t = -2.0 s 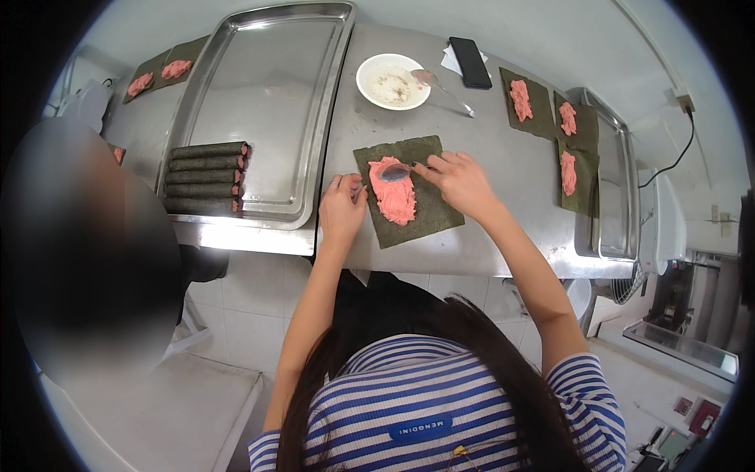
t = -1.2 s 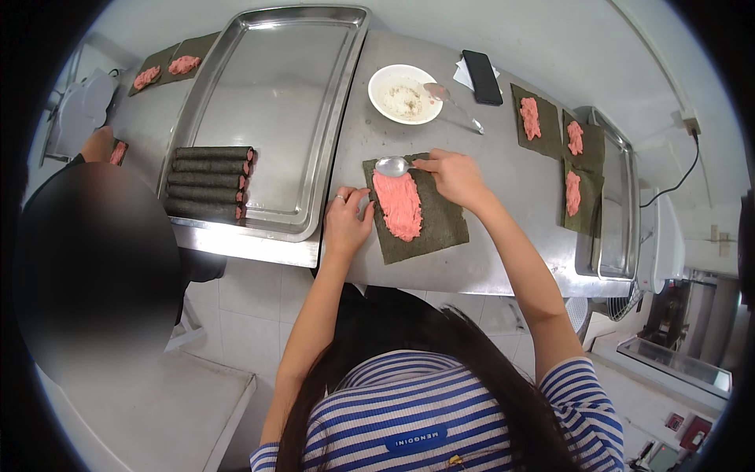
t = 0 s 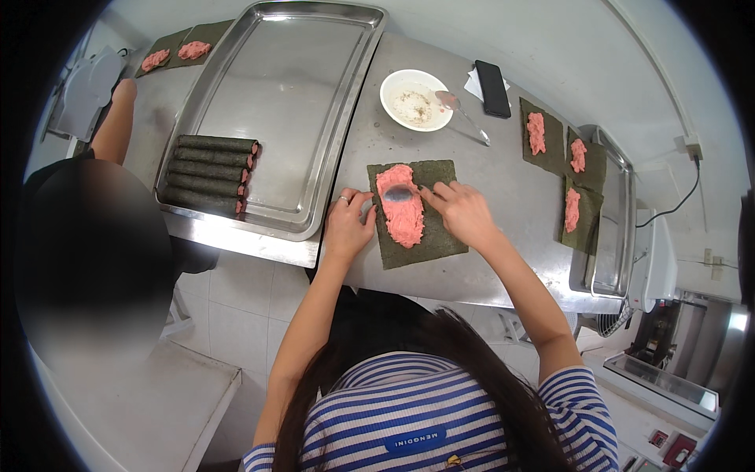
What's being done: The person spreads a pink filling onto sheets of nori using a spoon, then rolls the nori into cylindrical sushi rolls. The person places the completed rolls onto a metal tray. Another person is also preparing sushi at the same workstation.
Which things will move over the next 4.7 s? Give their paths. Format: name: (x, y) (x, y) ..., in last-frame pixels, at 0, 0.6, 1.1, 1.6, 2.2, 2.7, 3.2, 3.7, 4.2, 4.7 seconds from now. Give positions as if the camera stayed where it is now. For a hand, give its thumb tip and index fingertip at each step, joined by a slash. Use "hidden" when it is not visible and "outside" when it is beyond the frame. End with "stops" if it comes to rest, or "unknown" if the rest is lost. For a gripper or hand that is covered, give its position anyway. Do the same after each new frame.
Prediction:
metal spoon: (406, 194) (398, 170) (404, 208) (418, 245) (414, 231) (413, 249) (421, 205) (412, 227) (407, 210) (403, 160)
left hand: (373, 209)/(370, 196) (372, 210)/(370, 197) (371, 208)/(369, 193) (370, 209)/(368, 194) (373, 244)/(374, 218) stops
right hand: (441, 208)/(426, 191) (429, 183)/(415, 169) (440, 223)/(422, 212) (461, 250)/(438, 242) (445, 248)/(437, 236) (439, 267)/(435, 254) (461, 218)/(438, 206) (452, 234)/(428, 228) (441, 216)/(424, 207) (433, 177)/(422, 166)

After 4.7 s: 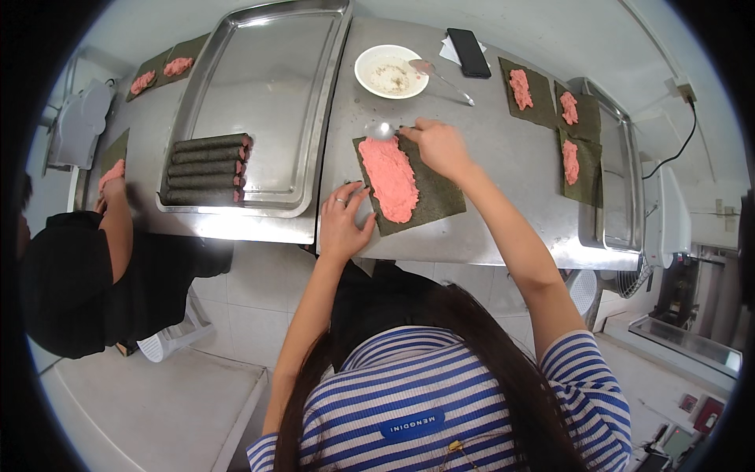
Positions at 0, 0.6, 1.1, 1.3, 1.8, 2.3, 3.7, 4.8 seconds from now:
metal spoon: (387, 130) (409, 133) (408, 156) (403, 184) (402, 197) (403, 211) (418, 215) (409, 199)
right hand: (418, 141)/(407, 133) (443, 148)/(427, 136) (445, 169)/(426, 157) (440, 190)/(419, 184) (435, 204)/(422, 192) (436, 224)/(424, 212) (458, 218)/(435, 213) (452, 203)/(427, 198)

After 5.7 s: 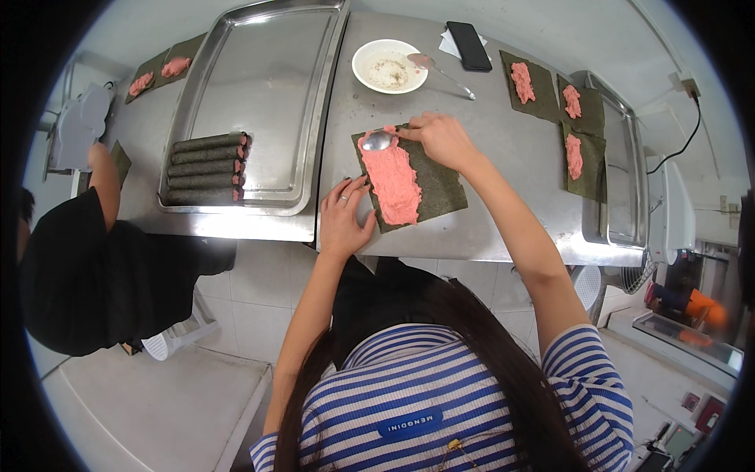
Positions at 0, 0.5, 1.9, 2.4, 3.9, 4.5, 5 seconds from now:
metal spoon: (385, 139) (392, 138) (397, 130) (392, 129) (419, 207) (429, 208) (412, 208)
right hand: (421, 137)/(400, 132) (425, 161)/(410, 145) (433, 134)/(417, 129) (432, 137)/(412, 131) (459, 202)/(436, 199) (466, 210)/(451, 202) (447, 229)/(432, 213)

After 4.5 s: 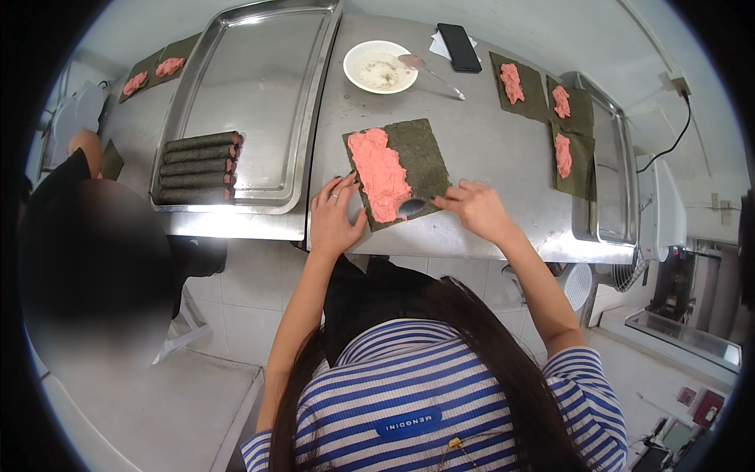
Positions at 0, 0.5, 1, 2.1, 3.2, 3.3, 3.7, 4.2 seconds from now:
metal spoon: (419, 206) (402, 207) (399, 202) (396, 152) (379, 138) (382, 138) (375, 123) (382, 127)
right hand: (455, 208)/(440, 200) (436, 227)/(421, 211) (435, 222)/(421, 207) (435, 159)/(415, 151) (418, 138)/(395, 135) (418, 135)/(396, 133) (406, 122)/(388, 120) (411, 138)/(401, 133)

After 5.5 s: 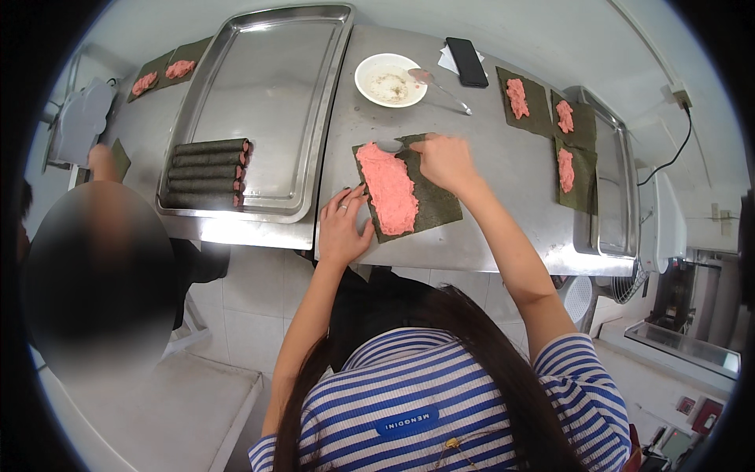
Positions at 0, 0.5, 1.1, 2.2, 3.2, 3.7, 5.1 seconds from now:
metal spoon: (398, 146) (409, 203) (401, 223) (401, 225) (408, 204) (403, 207) (399, 164)
right hand: (427, 154)/(414, 147) (445, 198)/(425, 195) (442, 226)/(420, 221) (439, 236)/(429, 230) (449, 217)/(429, 207) (449, 215)/(426, 209) (435, 166)/(416, 163)

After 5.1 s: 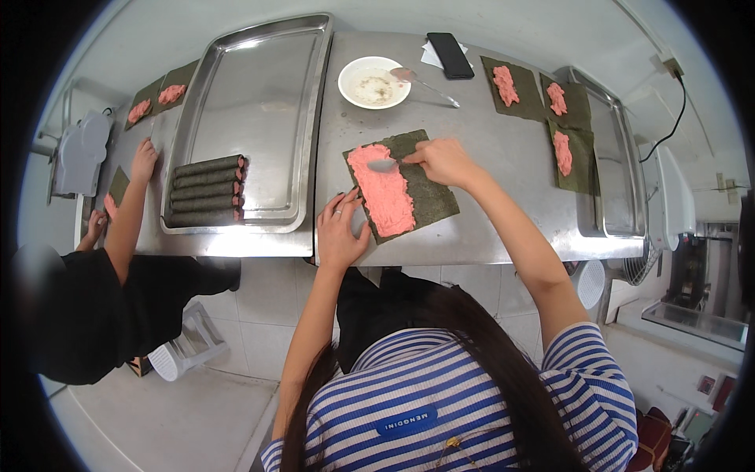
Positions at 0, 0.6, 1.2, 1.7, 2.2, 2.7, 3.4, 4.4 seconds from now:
metal spoon: (390, 164) (394, 178) (393, 138) (398, 184) (384, 148) (383, 148) (405, 179) (434, 152)
right hand: (426, 162)/(408, 161) (433, 170)/(411, 171) (427, 145)/(410, 139) (435, 193)/(413, 186) (411, 161)/(399, 155) (407, 161)/(408, 156) (440, 190)/(422, 183) (447, 172)/(438, 164)

